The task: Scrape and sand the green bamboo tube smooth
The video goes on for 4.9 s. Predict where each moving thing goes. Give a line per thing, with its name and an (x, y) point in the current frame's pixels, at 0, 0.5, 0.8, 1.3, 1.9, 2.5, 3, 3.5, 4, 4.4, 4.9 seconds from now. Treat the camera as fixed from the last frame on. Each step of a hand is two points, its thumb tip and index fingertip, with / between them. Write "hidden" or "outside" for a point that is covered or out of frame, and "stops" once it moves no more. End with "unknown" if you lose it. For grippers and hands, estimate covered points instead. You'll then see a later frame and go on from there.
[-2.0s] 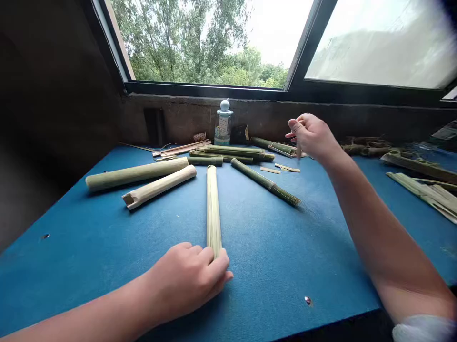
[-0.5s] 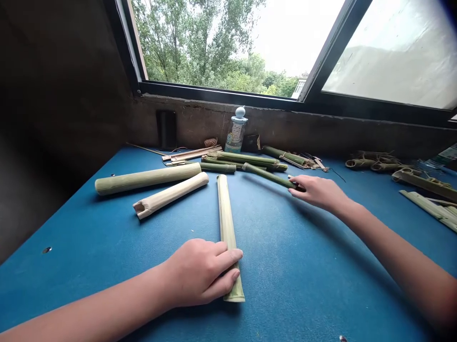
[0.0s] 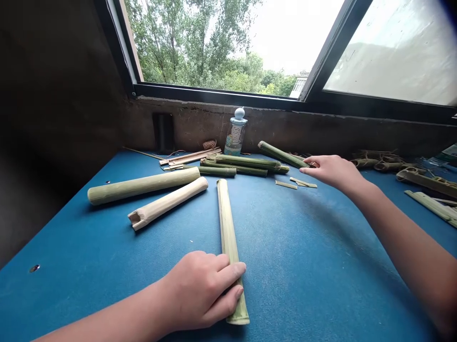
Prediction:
pale green scraped bamboo tube: (229, 243) (227, 247) (226, 244) (227, 245) (229, 247) (222, 249) (222, 249) (226, 231) (218, 265) (234, 265) (236, 284)
dark green bamboo stick with node: (287, 157) (302, 166) (311, 175) stops
dry yellow-brown leaf: hidden hidden hidden hidden (253, 158) (265, 174) (268, 175) stops
dark green bamboo piece with split ends: (237, 169) (237, 169) (237, 169) (237, 169) (237, 169) (248, 168) (262, 178) (259, 182) stops
wooden-handled carving knife: hidden hidden hidden hidden hidden hidden hidden hidden (280, 217) (306, 221) (240, 224)
right hand: (300, 167)/(302, 162) (309, 168)/(313, 164) (264, 153)/(265, 149) (245, 154)/(246, 151) (264, 165)/(263, 168) (267, 192)/(265, 184) (266, 196)/(266, 187) (264, 197)/(263, 188) (269, 196)/(277, 206) (311, 224)/(306, 224) (237, 229)/(233, 223)

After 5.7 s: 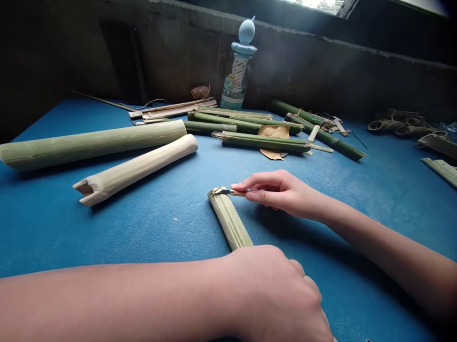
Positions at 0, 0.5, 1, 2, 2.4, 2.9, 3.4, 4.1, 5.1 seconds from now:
pale green scraped bamboo tube: (250, 261) (248, 259) (249, 260) (227, 260) (183, 261) (137, 284) (158, 272) (170, 276) (178, 278)
wooden-handled carving knife: (244, 194) (243, 194) (244, 190) (258, 156) (256, 167) (253, 179) (256, 213) (245, 207) (244, 197)
left hand: outside/(291, 326) (318, 341)/(288, 320) outside/(285, 317) (263, 291)/(245, 286) (227, 213)/(194, 218) (205, 257)/(178, 259) (216, 240)/(191, 232) (205, 237)/(191, 235) (200, 240)/(190, 235)
right hand: (244, 196)/(232, 195) (245, 199)/(233, 194) (245, 193)/(236, 193) (259, 157)/(250, 162) (255, 170)/(251, 173) (254, 182)/(246, 177) (262, 220)/(241, 209) (254, 218)/(233, 207) (253, 200)/(236, 194)

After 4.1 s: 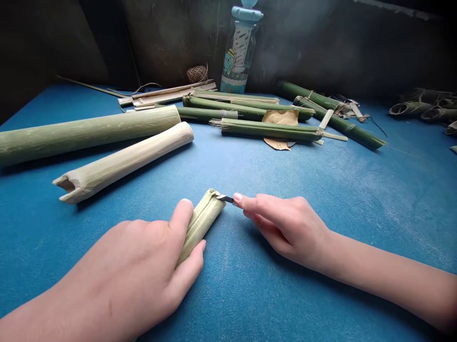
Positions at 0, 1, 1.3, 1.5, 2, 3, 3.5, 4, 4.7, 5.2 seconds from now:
pale green scraped bamboo tube: (168, 271) (177, 268) (179, 271) (178, 271) (181, 270) (183, 273) (179, 272) (179, 274) (179, 272) (178, 269)
wooden-handled carving knife: (244, 204) (243, 193) (249, 205) (248, 199) (243, 199) (247, 199) (247, 200) (248, 199) (246, 197) (241, 195)
left hand: (198, 237)/(185, 234) (194, 240)/(185, 232) (197, 239)/(189, 224) (199, 241)/(189, 234) (193, 240)/(188, 232) (195, 242)/(188, 232) (194, 240)/(186, 231) (198, 238)/(189, 235) (196, 240)/(186, 238) (197, 234)/(185, 233)
right hand: (253, 217)/(230, 204) (253, 196)/(233, 190) (253, 206)/(237, 203) (252, 205)/(235, 200) (252, 204)/(234, 200) (253, 206)/(236, 199) (250, 206)/(234, 199) (252, 204)/(238, 198) (250, 203)/(233, 196) (242, 202)/(229, 194)

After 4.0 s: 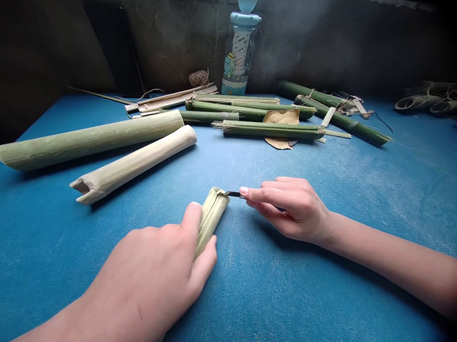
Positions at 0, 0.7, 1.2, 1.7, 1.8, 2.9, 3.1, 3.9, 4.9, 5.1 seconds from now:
pale green scraped bamboo tube: (186, 270) (186, 268) (185, 265) (174, 283) (175, 284) (180, 267) (180, 271) (189, 275) (163, 265) (167, 269)
wooden-handled carving knife: (250, 198) (248, 196) (243, 194) (249, 185) (252, 181) (250, 192) (252, 183) (253, 193) (280, 210) (290, 215)
left hand: (203, 235)/(194, 233) (201, 237)/(192, 237) (201, 232)/(190, 231) (206, 231)/(189, 228) (208, 231)/(190, 229) (223, 218)/(208, 215) (233, 224)/(215, 224) (237, 224)/(216, 226) (200, 239)/(199, 216) (202, 242)/(203, 209)
right hand: (254, 203)/(240, 197) (252, 202)/(236, 195) (244, 200)/(231, 193) (249, 193)/(238, 181) (251, 190)/(242, 177) (248, 199)/(240, 185) (253, 194)/(246, 184) (256, 203)/(243, 195) (281, 219)/(262, 212) (290, 223)/(270, 220)

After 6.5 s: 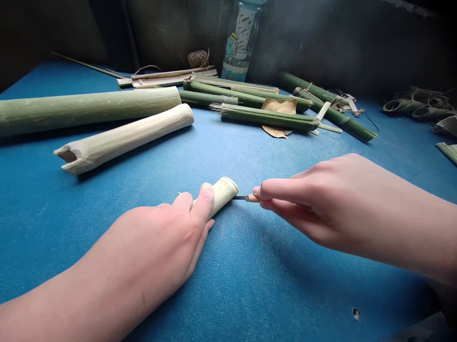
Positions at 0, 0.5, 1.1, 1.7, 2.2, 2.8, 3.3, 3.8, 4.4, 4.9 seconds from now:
pale green scraped bamboo tube: (170, 241) (164, 244) (159, 246) (164, 240) (168, 238) (168, 237) (169, 237) (171, 238) (173, 242) (165, 252)
wooden-handled carving knife: hidden hidden (248, 171) (256, 180) (250, 191) (250, 170) (289, 160) (279, 167) (285, 185) (296, 208)

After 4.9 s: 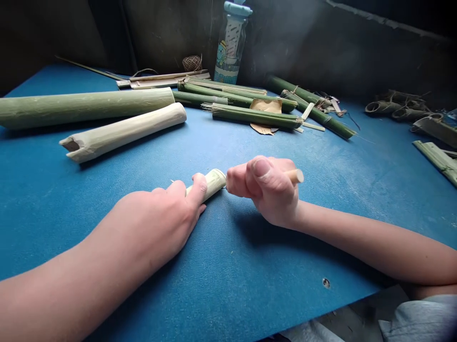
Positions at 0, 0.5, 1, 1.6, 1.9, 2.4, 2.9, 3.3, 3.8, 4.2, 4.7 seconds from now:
pale green scraped bamboo tube: (157, 231) (148, 223) (159, 220) (153, 216) (156, 217) (156, 215) (152, 215) (149, 208) (146, 208) (143, 207) (148, 205)
wooden-handled carving knife: (261, 181) (257, 158) (256, 155) (243, 134) (228, 131) (215, 135) (224, 124) (228, 125) (226, 134) (232, 124) (240, 128)
left hand: (189, 204)/(194, 184) (200, 194)/(189, 196) (193, 197)/(177, 195) (197, 193)/(177, 194) (193, 199)/(180, 196) (193, 196)/(178, 197) (190, 197)/(181, 190) (188, 191)/(183, 192) unknown
right hand: (258, 158)/(263, 195) (273, 97)/(280, 159) (309, 56)/(292, 153) (253, 39)/(270, 122) (211, 58)/(240, 115) (181, 80)/(218, 115) (198, 29)/(241, 103) (215, 27)/(245, 110) (194, 72)/(234, 117) (231, 12)/(250, 111) (234, 62)/(249, 109)

